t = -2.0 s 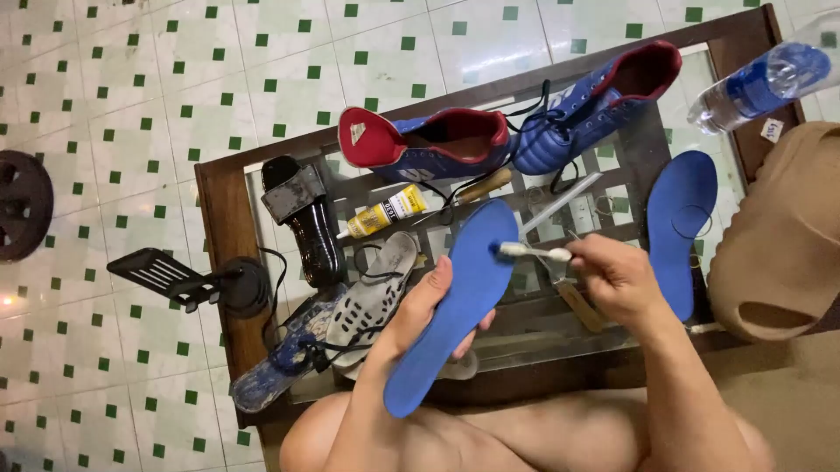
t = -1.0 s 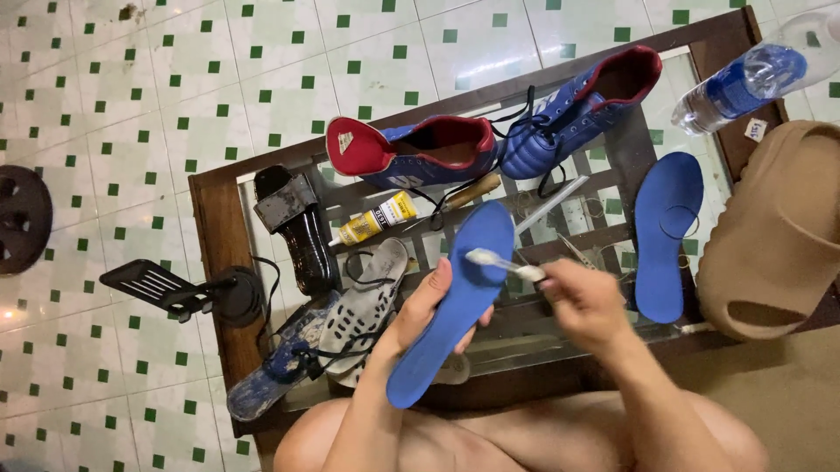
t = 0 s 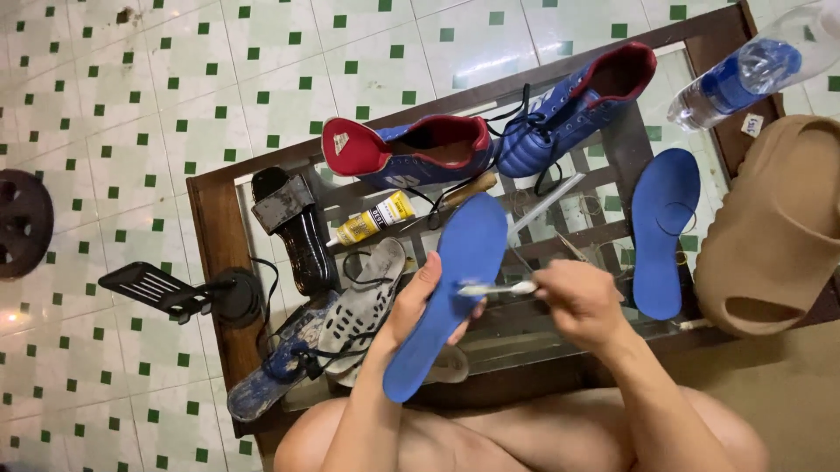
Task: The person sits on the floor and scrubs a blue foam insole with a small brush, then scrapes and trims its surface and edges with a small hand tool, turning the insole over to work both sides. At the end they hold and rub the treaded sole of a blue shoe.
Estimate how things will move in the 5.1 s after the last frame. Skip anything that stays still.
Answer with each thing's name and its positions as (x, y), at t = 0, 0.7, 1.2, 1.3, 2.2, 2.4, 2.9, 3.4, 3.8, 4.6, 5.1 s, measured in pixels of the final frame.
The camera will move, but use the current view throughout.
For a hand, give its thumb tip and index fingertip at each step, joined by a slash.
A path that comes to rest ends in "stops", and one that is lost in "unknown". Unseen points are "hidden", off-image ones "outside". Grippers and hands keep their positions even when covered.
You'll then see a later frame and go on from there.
blue foam insole: (450, 294) (449, 304) (449, 317) (450, 310) (459, 323) (451, 307) (463, 312) (456, 306) (451, 306) (458, 310) (453, 316)
white and blue toothbrush: (516, 287) (504, 299) (561, 239) (527, 286) (564, 220) (503, 296) (563, 219) (524, 262) (542, 249) (489, 331) (559, 234)
left hand: (426, 251)/(482, 282) (435, 255)/(478, 299) (441, 269)/(478, 316) (439, 265)/(480, 310) (448, 276)/(488, 315) (439, 259)/(482, 296) (449, 269)/(489, 304) (440, 261)/(489, 294) (433, 261)/(482, 295) (453, 260)/(485, 296) (445, 269)/(479, 311)
right hand: (552, 292)/(537, 279) (544, 290)/(531, 283) (584, 235)/(573, 224) (565, 277)/(547, 267) (593, 229)/(581, 222) (537, 292)/(529, 283) (582, 240)/(573, 234) (554, 275)/(538, 257) (568, 251)/(556, 241) (532, 305)/(518, 304) (579, 240)/(570, 233)

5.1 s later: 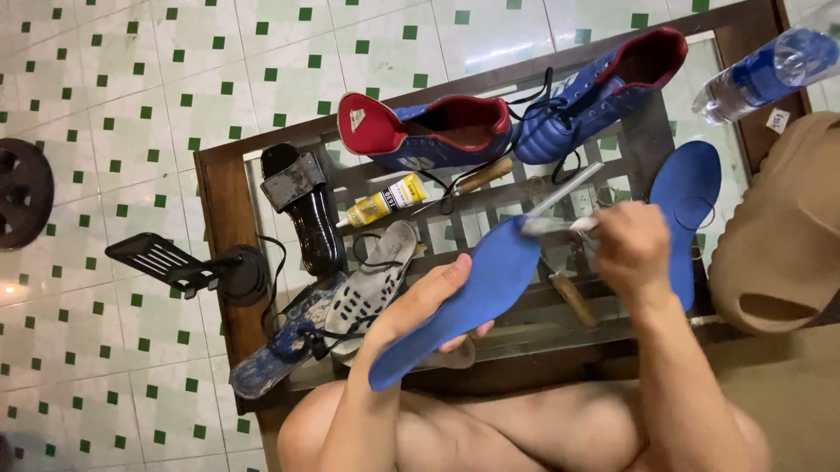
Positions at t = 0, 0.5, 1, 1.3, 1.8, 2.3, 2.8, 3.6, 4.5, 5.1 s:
blue foam insole: (466, 303) (473, 288) (479, 280) (464, 277) (467, 276) (470, 272) (470, 275) (467, 284) (476, 279) (482, 275)
white and blue toothbrush: (575, 226) (531, 263) (580, 211) (531, 254) (524, 271) (531, 262) (539, 265) (592, 212) (565, 241) (533, 256)
left hand: (461, 255)/(492, 299) (460, 244)/(506, 281) (454, 246)/(516, 280) (439, 230)/(518, 243) (448, 233)/(493, 267) (454, 241)/(488, 225) (449, 247)/(484, 225) (452, 255)/(490, 237) (460, 258)/(487, 228) (460, 255)/(484, 223)
right hand: (594, 233)/(586, 224) (572, 255)/(565, 255) (586, 237)/(578, 238) (558, 268)/(557, 259) (560, 278)/(544, 265) (566, 259)/(559, 256) (577, 255)/(565, 247) (616, 226)/(606, 218) (592, 250)/(594, 248) (570, 262)/(563, 257)

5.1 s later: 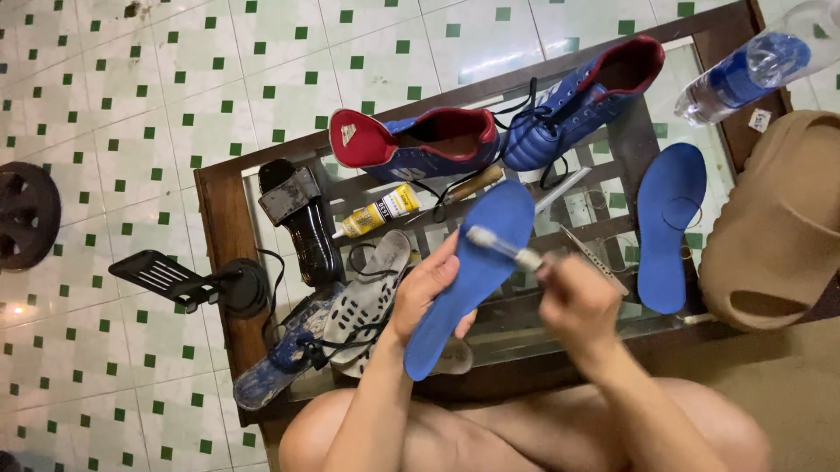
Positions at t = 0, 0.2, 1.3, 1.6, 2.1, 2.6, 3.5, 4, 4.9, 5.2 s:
blue foam insole: (472, 277) (481, 276) (456, 266) (460, 271) (469, 274) (488, 292) (440, 405) (427, 394) (392, 399) (389, 390)
white and blue toothbrush: (522, 257) (524, 260) (525, 257) (568, 215) (517, 269) (571, 201) (434, 469) (375, 463) (498, 326) (473, 341)
left hand: (450, 258)/(473, 226) (463, 260)/(484, 227) (427, 244)/(455, 209) (430, 249)/(457, 218) (441, 255)/(464, 222) (462, 279)/(487, 245) (352, 337)/(434, 278) (348, 346)/(424, 283) (368, 306)/(452, 315) (369, 303)/(449, 298)
right hand: (559, 261)/(551, 257) (560, 264)/(556, 262) (556, 266)/(549, 269) (590, 233)/(584, 228) (557, 258)/(552, 260) (591, 222)/(592, 226) (487, 415)/(497, 399) (459, 409)/(457, 392) (572, 303)/(557, 286) (563, 316)/(519, 292)

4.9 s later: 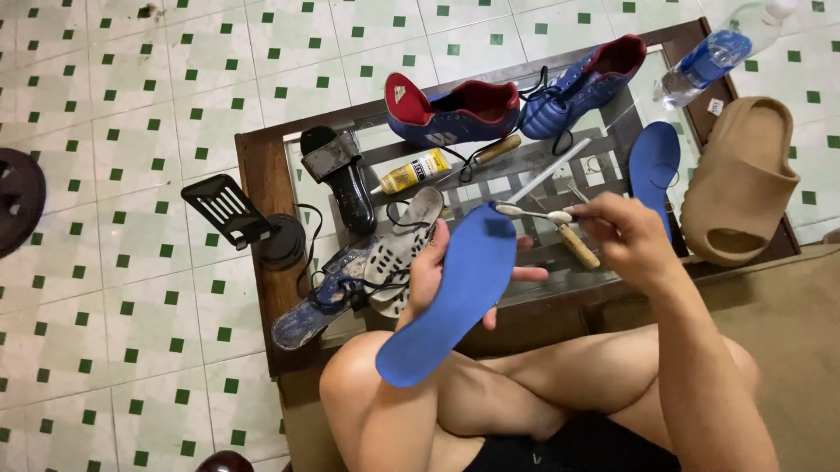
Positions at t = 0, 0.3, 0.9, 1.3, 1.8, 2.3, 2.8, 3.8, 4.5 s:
blue foam insole: (455, 295) (450, 293) (501, 230) (499, 220) (498, 216) (469, 196) (450, 194) (519, 216) (532, 220)
white and blue toothbrush: (553, 216) (529, 234) (572, 200) (554, 212) (546, 210) (551, 180) (504, 187) stops
wooden-handled scraping tool: (570, 239) (570, 239) (570, 239) (570, 239) (570, 239) (570, 239) (546, 215) (556, 207) (564, 197)
left hand: (436, 216)/(509, 219) (434, 215)/(501, 213) (516, 159)/(553, 190) (515, 152)/(550, 182) (508, 153)/(548, 184) (463, 156)/(503, 151) (440, 156)/(479, 152) (511, 175)/(528, 166) (528, 177)/(537, 170)
right hand: (594, 227)/(582, 213) (585, 243)/(550, 221) (603, 205)/(583, 192) (586, 216)/(572, 204) (572, 220)/(571, 205) (581, 211)/(573, 194) (546, 215)/(553, 201) (579, 203)/(567, 181) (579, 190)/(576, 175)

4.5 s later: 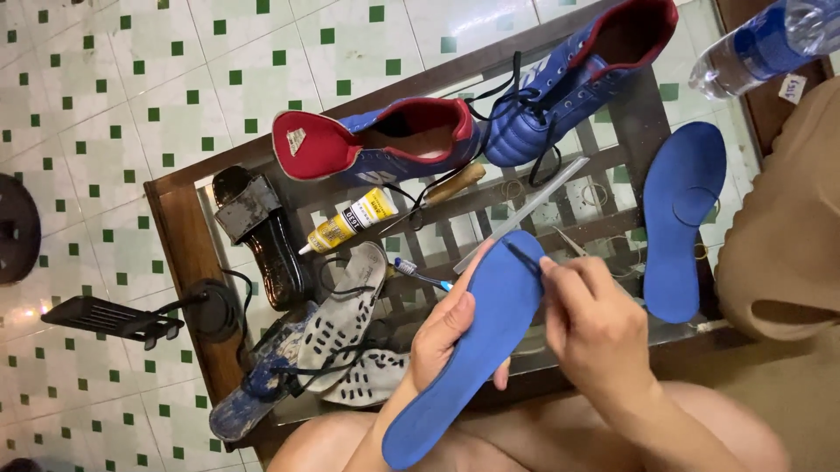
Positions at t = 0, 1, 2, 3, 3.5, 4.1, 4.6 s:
wooden-handled scraping tool: (538, 270) (518, 301) (527, 293) (523, 295) (543, 264) (587, 256) (538, 270)
left hand: (460, 293)/(493, 245) (459, 289)/(494, 244) (458, 290)/(496, 250) (463, 287)/(501, 247) (463, 286)/(503, 244) (453, 277)/(499, 239) (456, 281)/(496, 239)
right hand: (550, 285)/(543, 264) (538, 322)/(520, 287) (553, 314)/(531, 280) (546, 321)/(530, 283) (566, 284)/(550, 253) (601, 261)/(594, 241) (555, 293)/(542, 266)

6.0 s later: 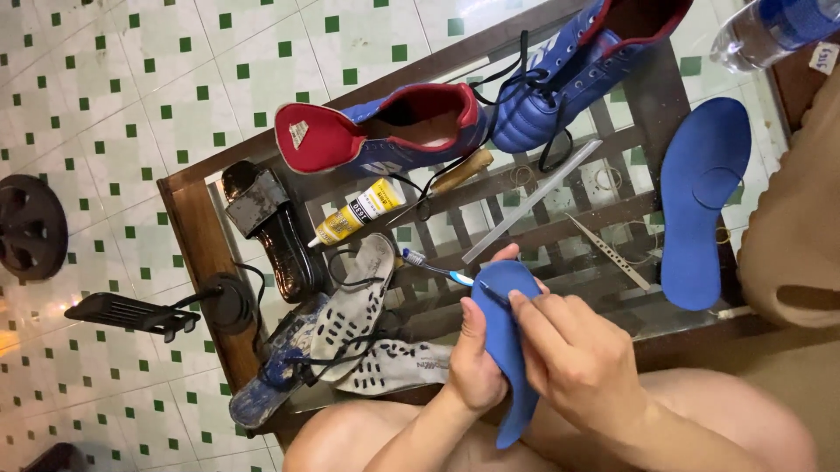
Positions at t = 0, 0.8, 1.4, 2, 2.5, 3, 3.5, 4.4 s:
blue foam insole: (509, 347) (512, 348) (506, 352) (497, 345) (487, 353) (495, 363) stops
wooden-handled scraping tool: (509, 303) (515, 301) (508, 307) (516, 293) (498, 319) (513, 311) (509, 320) (505, 326)
left hand: (456, 299)/(512, 249) (465, 308)/(519, 249) (439, 308)/(512, 246) (423, 280)/(500, 237) (453, 254)/(527, 250) (471, 259)/(551, 275) (482, 263)/(558, 282) (480, 261)/(555, 282)
right hand: (525, 323)/(516, 293) (534, 325)/(523, 290) (529, 333)/(516, 295) (538, 315)/(516, 282) (524, 344)/(502, 311) (548, 335)/(516, 300) (542, 351)/(514, 312) (531, 367)/(511, 316)

